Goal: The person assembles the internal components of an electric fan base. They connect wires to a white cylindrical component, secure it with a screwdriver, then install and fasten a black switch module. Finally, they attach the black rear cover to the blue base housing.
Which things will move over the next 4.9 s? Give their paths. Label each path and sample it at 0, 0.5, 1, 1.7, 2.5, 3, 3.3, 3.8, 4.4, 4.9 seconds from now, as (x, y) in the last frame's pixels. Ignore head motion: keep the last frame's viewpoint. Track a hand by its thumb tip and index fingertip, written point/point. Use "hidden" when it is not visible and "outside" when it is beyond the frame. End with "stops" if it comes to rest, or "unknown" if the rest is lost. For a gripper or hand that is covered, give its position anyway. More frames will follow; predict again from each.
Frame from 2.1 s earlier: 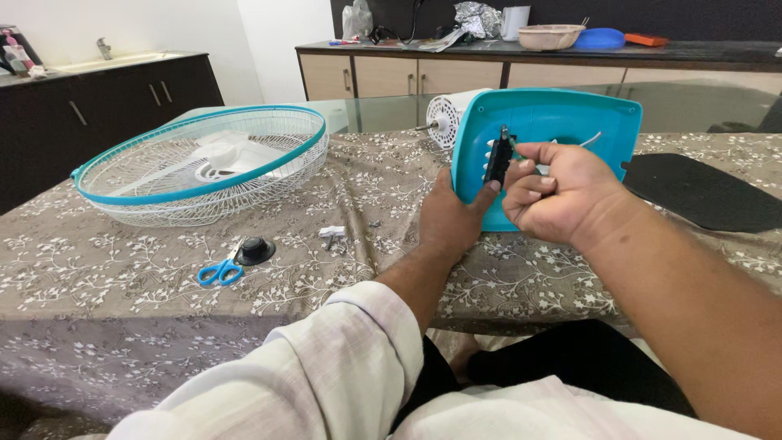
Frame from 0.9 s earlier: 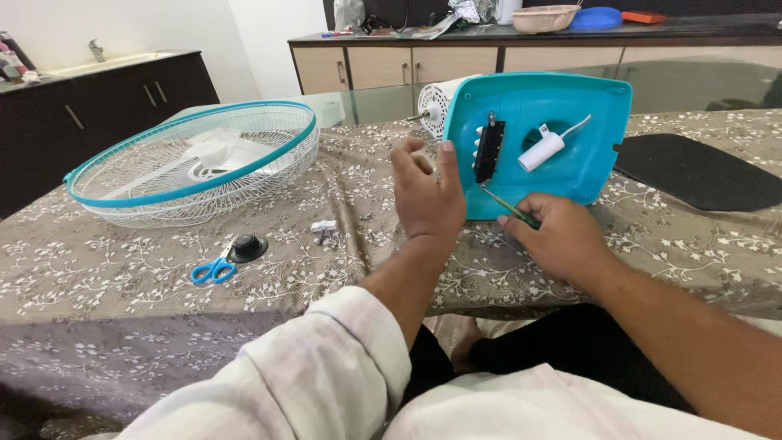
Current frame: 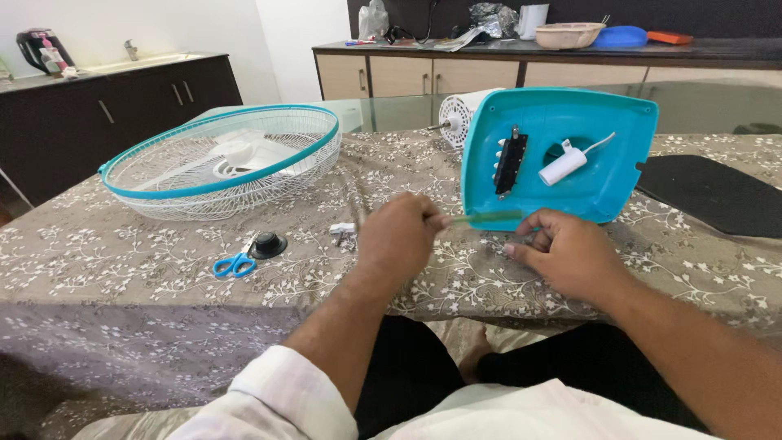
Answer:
green-handled screwdriver: (474, 219) (339, 209) (346, 213) stops
black vented base cover: (714, 193) (714, 193) (714, 193) (714, 193) (714, 193) (710, 190) (711, 187) (731, 189) (761, 138) (672, 100)
blue fan base housing with motor: (557, 156) (557, 156) (557, 156) (557, 156) (549, 154) (550, 158) (550, 155) (549, 155) (491, 93) (491, 93)
left hand: (450, 216)/(435, 223) (329, 214)/(321, 223) (328, 222)/(317, 219) (331, 212)/(316, 204) (490, 216)/(446, 166) (488, 219)/(448, 175) (487, 217)/(446, 176) (484, 215)/(442, 175) (467, 196)/(417, 167) (526, 211)/(493, 180)
right hand: (511, 254)/(527, 240) (509, 247)/(522, 246) (562, 212)/(573, 209) (696, 223)/(737, 217) (706, 231)/(732, 212) (723, 212)/(750, 234) (722, 214)/(736, 237) outside/(757, 229) (779, 200)/(772, 195) (587, 223)/(580, 200)

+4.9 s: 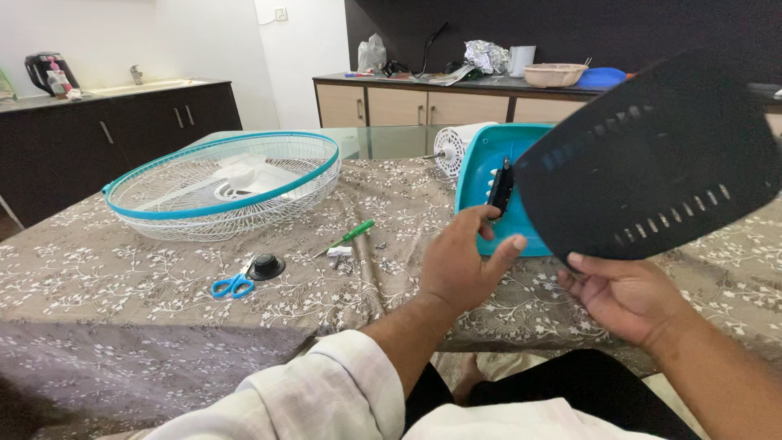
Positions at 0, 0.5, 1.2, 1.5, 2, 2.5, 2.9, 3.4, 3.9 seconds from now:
black vented base cover: (648, 161) (595, 169) (577, 181) (564, 190) (548, 194) (550, 190) (548, 191) (539, 193) (535, 145)
left hand: (519, 242)/(488, 212) (475, 220)/(453, 209) (487, 225)/(455, 180) (486, 236)/(465, 176) (480, 247)/(451, 173) (485, 227)/(454, 158) (491, 217)/(454, 152) (463, 189)/(440, 175) (451, 197)/(448, 196)
right hand: (577, 254)/(569, 232) (535, 269)/(532, 262) (609, 215)/(655, 200) (595, 225)/(630, 218) (583, 234)/(610, 232) (580, 232)/(612, 236) (577, 232)/(616, 232) (582, 223)/(619, 217) (552, 264)/(560, 266)

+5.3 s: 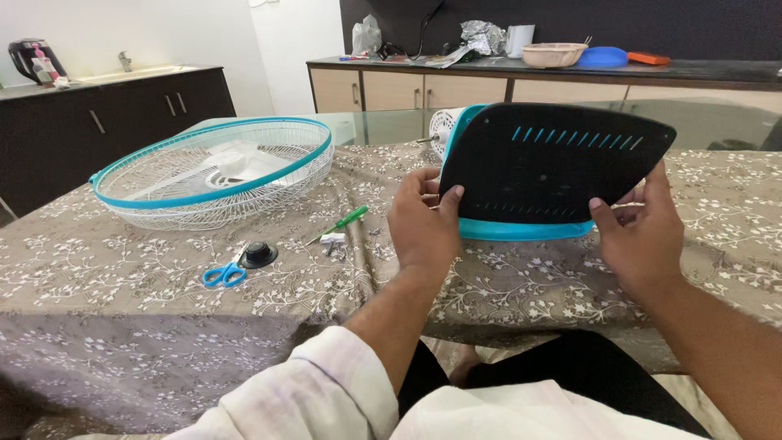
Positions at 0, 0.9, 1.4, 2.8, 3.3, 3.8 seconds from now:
black vented base cover: (550, 165) (540, 173) (536, 172) (515, 172) stops
left hand: (459, 191)/(441, 179) (461, 198)/(441, 192) (456, 198)/(425, 186) (432, 188)/(426, 200) (461, 195)/(410, 176) (481, 125)/(446, 109)
right hand: (593, 205)/(643, 146) (592, 209)/(626, 190) (590, 214)/(612, 200) (569, 206)/(562, 214) (573, 204)/(568, 203) (584, 131)/(588, 123)

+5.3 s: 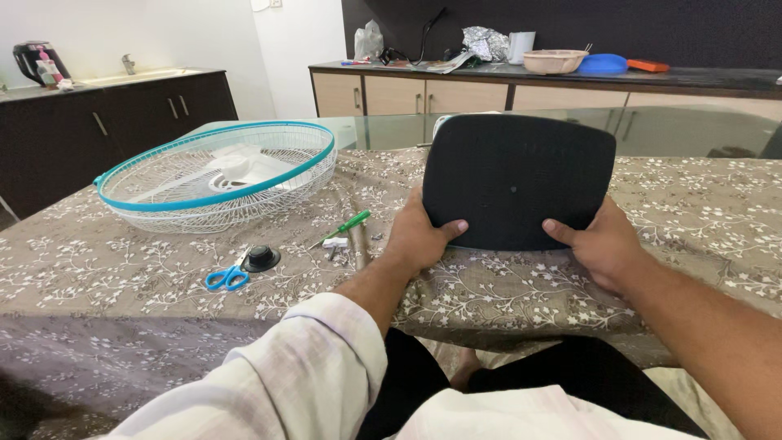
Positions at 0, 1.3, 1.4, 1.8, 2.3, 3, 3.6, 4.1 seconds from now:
blue fan base housing with motor: hidden hidden (516, 112) (516, 114) (473, 112) (488, 113) (491, 113) (471, 110)
left hand: (464, 225)/(434, 186) (465, 150)/(451, 134) (464, 172)/(452, 159) (464, 217)/(452, 198) (464, 187)/(442, 178) (467, 169)/(448, 153) (472, 217)/(443, 196) (492, 134)/(465, 128)
right hand: (546, 222)/(562, 190) (587, 148)/(578, 149) (576, 169)/(570, 167) (550, 223)/(555, 200) (552, 219)/(559, 197) (549, 220)/(557, 197) (549, 220)/(563, 199) (577, 134)/(573, 138)

